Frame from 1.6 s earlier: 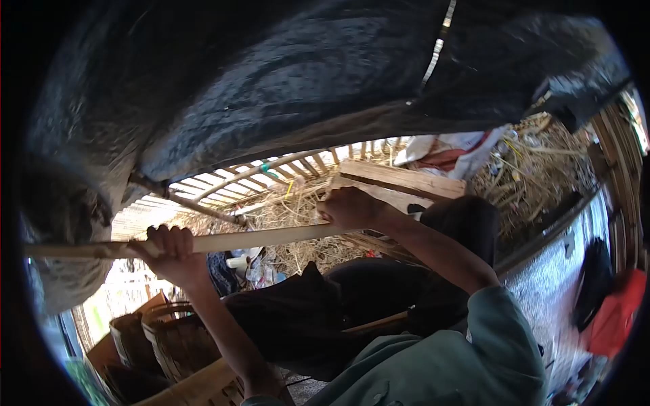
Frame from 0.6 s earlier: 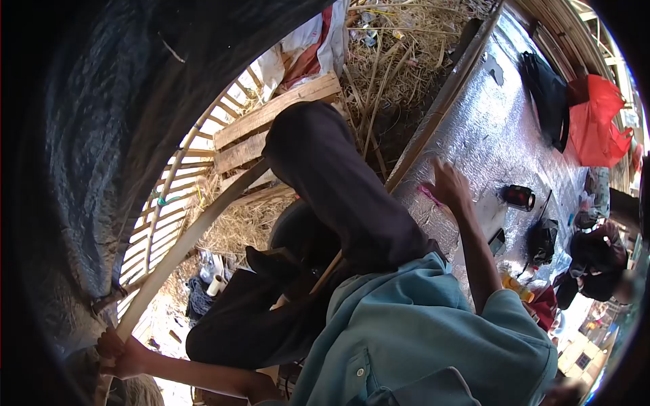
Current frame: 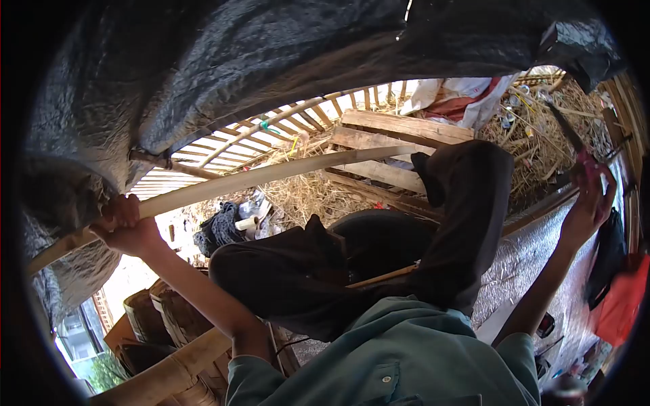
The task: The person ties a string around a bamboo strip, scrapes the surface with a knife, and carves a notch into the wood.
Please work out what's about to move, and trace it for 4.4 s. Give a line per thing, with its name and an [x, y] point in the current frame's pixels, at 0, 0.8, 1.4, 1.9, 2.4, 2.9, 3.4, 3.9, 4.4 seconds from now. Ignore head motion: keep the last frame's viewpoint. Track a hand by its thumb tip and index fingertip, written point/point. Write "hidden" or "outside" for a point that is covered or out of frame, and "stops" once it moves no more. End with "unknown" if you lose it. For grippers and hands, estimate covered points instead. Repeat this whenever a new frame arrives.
long bamboo strip: [193, 194] [164, 215] [135, 202] [247, 117] [353, 0] outside outside [348, 3] outside
knife with pink handle: [577, 145] [327, 174] [334, 143] [362, 73] hidden outside [237, 73] [283, 81] [297, 59]
left hand: [87, 227]/[110, 222] [87, 259]/[104, 226] [90, 228]/[102, 205] [131, 197]/[143, 170] [288, 168]/[274, 167] [292, 100]/[310, 132] [231, 91]/[248, 106] [265, 106]/[274, 144] [259, 119]/[266, 151]
right hand: [595, 172]/[596, 161] [331, 188]/[331, 169] [332, 151]/[337, 153] [357, 88]/[375, 58] outside outside [276, 76]/[251, 41] [291, 97]/[311, 78] [300, 83]/[322, 66]

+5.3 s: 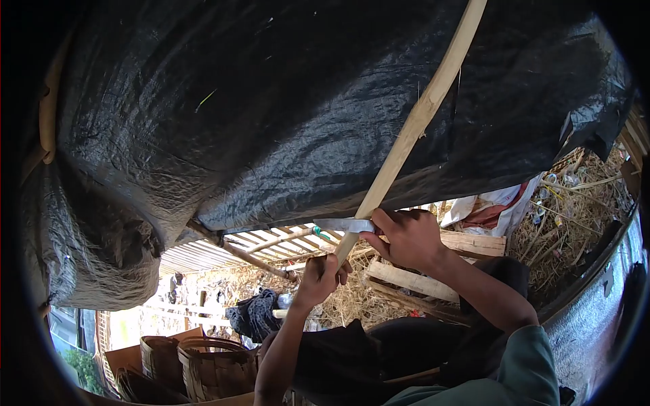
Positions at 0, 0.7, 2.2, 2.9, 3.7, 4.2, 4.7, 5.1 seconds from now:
long bamboo strip: [392, 165] [396, 171] [387, 172] [398, 172] [358, 210] [361, 215] [374, 204] [374, 205]
knife with pink handle: [364, 226] [375, 215] [407, 177] [391, 196] [353, 239] [357, 229] [371, 204] [363, 227]
left hand: [337, 253]/[345, 270] [343, 263]/[341, 269] [341, 259]/[337, 268] [355, 263]/[364, 270] [355, 255]/[356, 260] [358, 255]/[357, 271] [364, 251]/[359, 276] [364, 253]/[361, 270]
right hand: [364, 234]/[378, 222] [379, 225]/[396, 217] [413, 182]/[415, 177] [395, 206]/[404, 196] [355, 245]/[375, 237] [361, 233]/[372, 226] [375, 213]/[389, 207] [363, 231]/[380, 228]

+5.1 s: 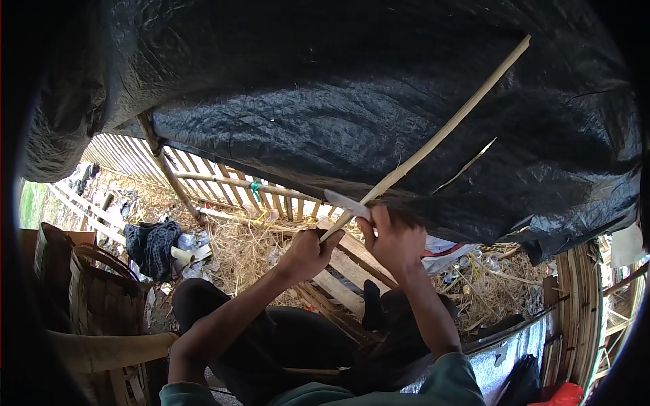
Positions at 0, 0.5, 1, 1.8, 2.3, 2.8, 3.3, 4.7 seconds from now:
knife with pink handle: [363, 211] [347, 220] [366, 207] [402, 184] [366, 210] [391, 198] [399, 191] [383, 193]
right hand: [361, 215]/[378, 219] [342, 225]/[360, 220] [367, 213]/[380, 216] [400, 193]/[412, 200] [369, 215]/[383, 215] [384, 203]/[403, 208] [395, 197]/[406, 204] [390, 198]/[392, 201]

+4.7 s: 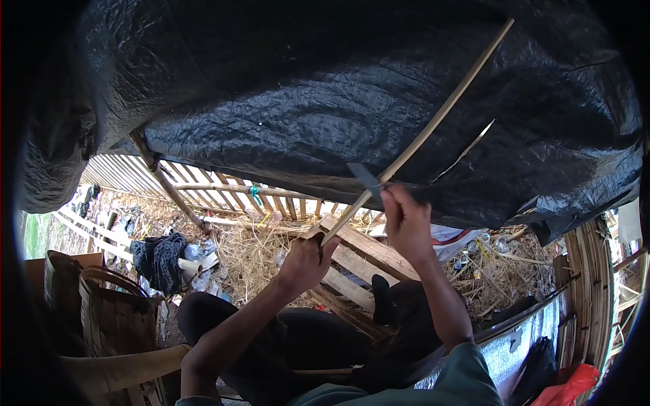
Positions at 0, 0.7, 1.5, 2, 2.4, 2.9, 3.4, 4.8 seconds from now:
knife with pink handle: [377, 190] [406, 178] [401, 179] [392, 182] [390, 185] [396, 190] [377, 203] [407, 175]
right hand: [385, 195]/[387, 198] [407, 180]/[407, 187] [398, 185]/[399, 191] [393, 191]/[396, 196] [393, 193]/[396, 198] [401, 198]/[402, 201] [379, 207]/[391, 197] [399, 191]/[419, 201]

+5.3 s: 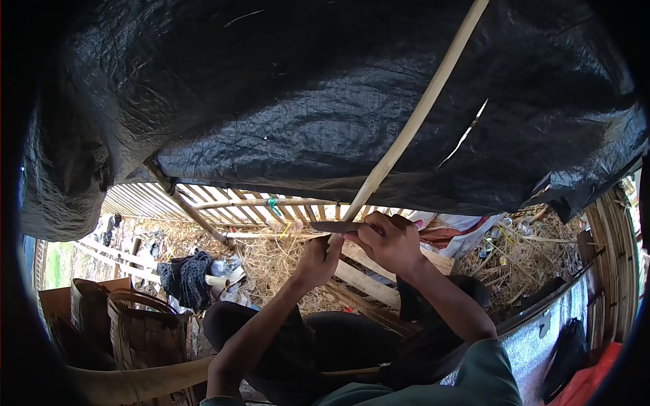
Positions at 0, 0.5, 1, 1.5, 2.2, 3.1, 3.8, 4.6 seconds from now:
knife with pink handle: [347, 227] [344, 230] [346, 216] [422, 165] [358, 213] [365, 193] [341, 227] [431, 143]
left hand: [341, 235]/[338, 252] [339, 240]/[334, 248] [343, 241]/[333, 251] [335, 241]/[327, 255] [336, 231]/[329, 257] [326, 228]/[323, 255] [331, 234]/[326, 251] [337, 236]/[328, 252]
right hand: [352, 236]/[368, 235] [345, 239]/[359, 239] [346, 227]/[370, 232] [420, 172]/[436, 188] [357, 220]/[369, 211] [362, 200]/[377, 202] [342, 233]/[357, 229] [419, 156]/[433, 164]

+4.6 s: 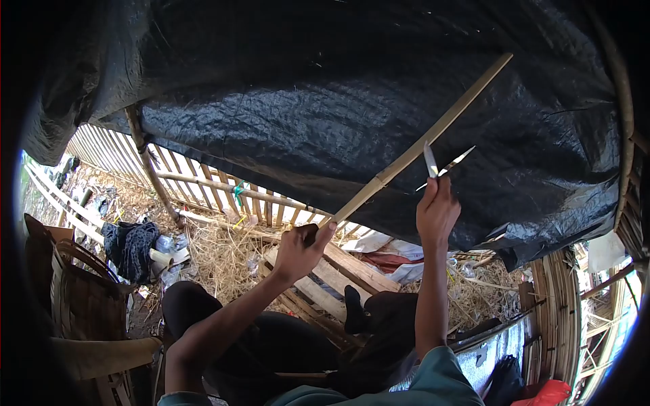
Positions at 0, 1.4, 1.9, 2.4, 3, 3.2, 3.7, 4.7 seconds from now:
long bamboo strip: [376, 184] [369, 191] [374, 169] [410, 173] [282, 209] [238, 184] [190, 277] [224, 321]
knife with pink handle: [434, 172] [328, 237] [420, 205] [444, 232] [402, 257] [374, 271] [330, 309] [354, 337]
left hand: [334, 232]/[314, 247] [322, 224]/[323, 242] [326, 206]/[318, 242] [371, 180]/[346, 189] [343, 223]/[289, 218] [298, 205]/[251, 193] [160, 293]/[168, 279] [245, 333]/[257, 325]
right hand: [422, 179]/[429, 188] [330, 241]/[342, 235] [397, 205]/[413, 202] [438, 210]/[464, 205] [404, 254]/[410, 243] [372, 278]/[379, 265] [318, 324]/[331, 313] [335, 381]/[346, 363]

